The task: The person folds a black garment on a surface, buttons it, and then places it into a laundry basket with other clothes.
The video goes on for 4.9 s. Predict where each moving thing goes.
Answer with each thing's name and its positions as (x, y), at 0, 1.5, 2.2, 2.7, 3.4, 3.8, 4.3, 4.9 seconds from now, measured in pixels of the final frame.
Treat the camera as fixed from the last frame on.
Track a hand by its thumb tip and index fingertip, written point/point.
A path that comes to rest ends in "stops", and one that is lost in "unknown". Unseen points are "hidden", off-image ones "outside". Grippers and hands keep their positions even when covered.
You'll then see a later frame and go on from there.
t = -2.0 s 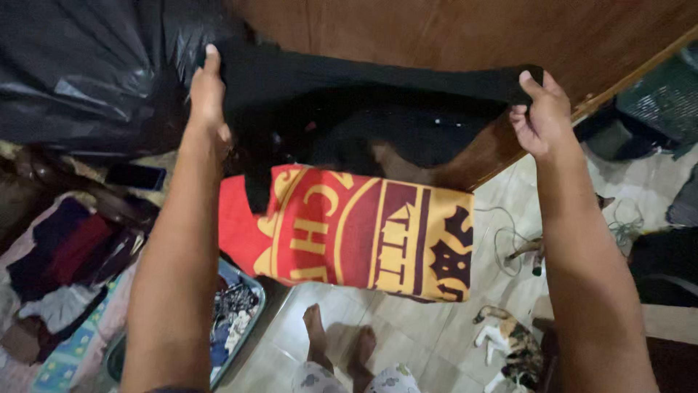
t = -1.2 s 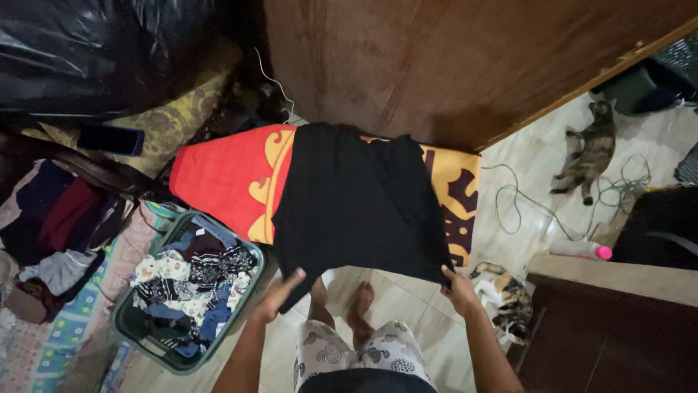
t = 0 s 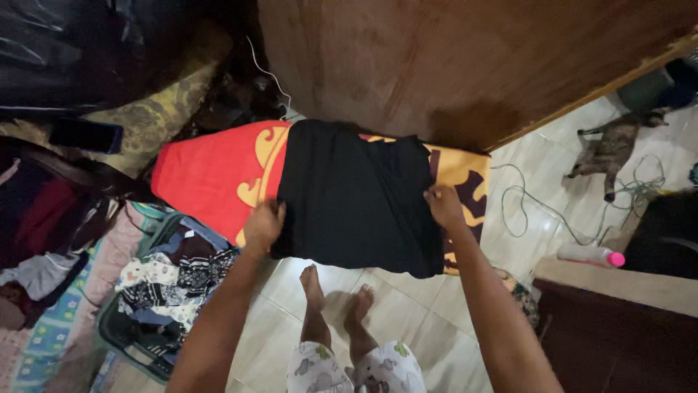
black buttoned shirt: (358, 199) (365, 186) (352, 197) (351, 201) (358, 177) stops
left hand: (283, 205)/(275, 210) (280, 124)/(270, 126) (279, 252)/(276, 249) (256, 265)/(262, 270) (268, 195)/(287, 196) (300, 210)/(304, 210) (275, 195)/(291, 192) (255, 209)/(251, 213)
right hand: (424, 191)/(430, 191) (452, 132)/(458, 137) (416, 264)/(426, 264) (443, 265)/(437, 263) (452, 214)/(448, 209) (320, 266)/(328, 246) (377, 242)/(384, 231) (432, 218)/(443, 222)

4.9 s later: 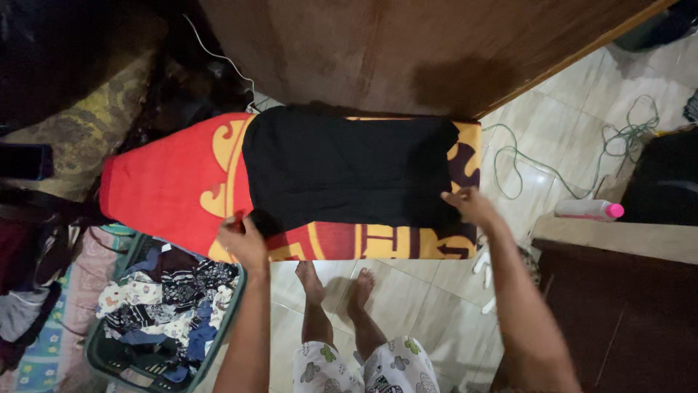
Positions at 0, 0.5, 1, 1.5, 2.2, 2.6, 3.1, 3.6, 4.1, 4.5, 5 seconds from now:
black buttoned shirt: (351, 171) (346, 156) (345, 197) (356, 203) (361, 177) (361, 192) (365, 209) (360, 198) (354, 215) (356, 213) (360, 204)
left hand: (244, 218)/(241, 222) (240, 176)/(246, 170) (254, 245)/(258, 241) (255, 172)/(238, 169) (259, 112)/(260, 113) (259, 167)/(250, 158) (297, 149)/(284, 147) (264, 164)/(259, 166) (286, 207)/(285, 200) (295, 227)/(291, 217) (296, 237)/(296, 225)
right hand: (441, 201)/(453, 203) (439, 160)/(438, 155) (441, 212)/(443, 210) (452, 187)/(469, 174) (461, 121)/(464, 116) (466, 165)/(469, 160) (464, 171)/(470, 166) (457, 166)/(458, 162) (370, 177)/(375, 178) (303, 141)/(300, 150) (460, 183)/(454, 182)

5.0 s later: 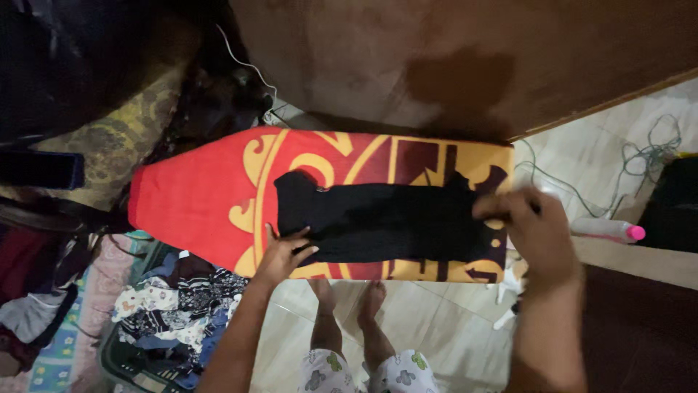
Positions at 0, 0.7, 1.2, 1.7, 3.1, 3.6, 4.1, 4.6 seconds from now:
black buttoned shirt: (382, 222) (382, 204) (362, 202) (359, 209) (367, 206) (352, 207) (303, 368) outside
left hand: (313, 252)/(313, 239) (317, 182)/(308, 171) (297, 181)/(283, 172) (293, 160)/(273, 157) (338, 199)/(334, 189) (313, 212)/(321, 216) (211, 387)/(278, 344) outside
right hand: (497, 211)/(489, 209) (492, 186)/(499, 181) (444, 181)/(461, 167) (436, 192)/(459, 187) (414, 219)/(420, 215) (376, 204)/(390, 183) outside outside

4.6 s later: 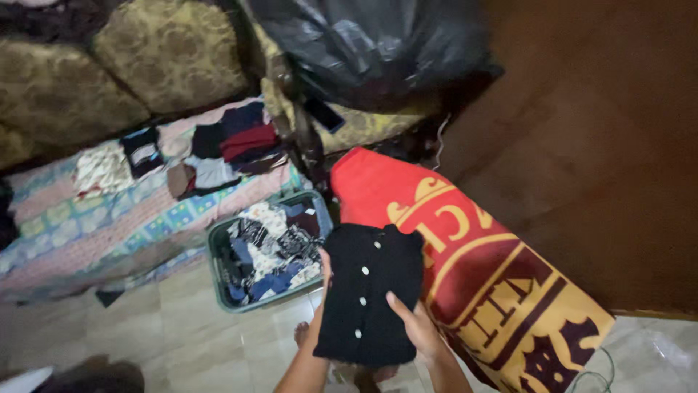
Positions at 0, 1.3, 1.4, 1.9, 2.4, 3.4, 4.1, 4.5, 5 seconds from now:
black buttoned shirt: (369, 293) (204, 150) (206, 143) (219, 119) (240, 91) (251, 94) (244, 91) stops
left hand: (320, 248)/(372, 244) (182, 169)/(223, 164) (184, 159)/(219, 154) (215, 131)/(227, 137) (240, 105)/(243, 108) (263, 116)/(252, 114) (265, 126)/(264, 116) (260, 141)/(258, 127) (258, 157)/(258, 140)
right hand: (393, 295)/(388, 283) (260, 181)/(258, 185) (259, 177)/(258, 179) (256, 147)/(269, 145) (267, 110)/(269, 106) (277, 111)/(286, 104) (264, 116)/(271, 107) (257, 122)/(267, 111) (274, 155)/(286, 150)

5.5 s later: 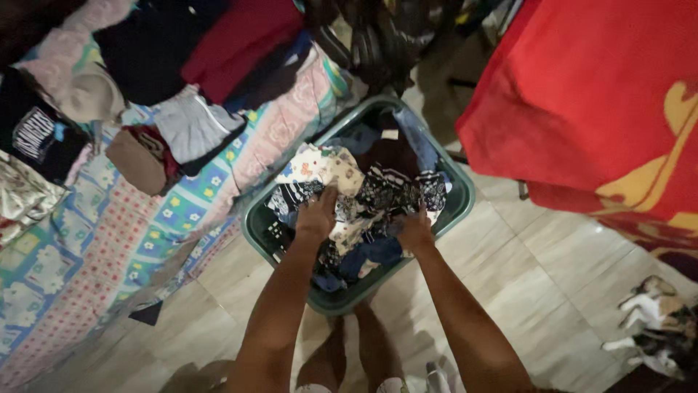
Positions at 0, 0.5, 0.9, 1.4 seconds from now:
black and white patterned garment: (390, 194) (382, 200) (392, 220) (622, 304)
left hand: (332, 219)/(334, 194) (338, 257)/(339, 245) (355, 287)/(335, 251) unknown
right hand: (394, 225)/(393, 214) (413, 206)/(414, 204) (457, 192)/(440, 188) unknown

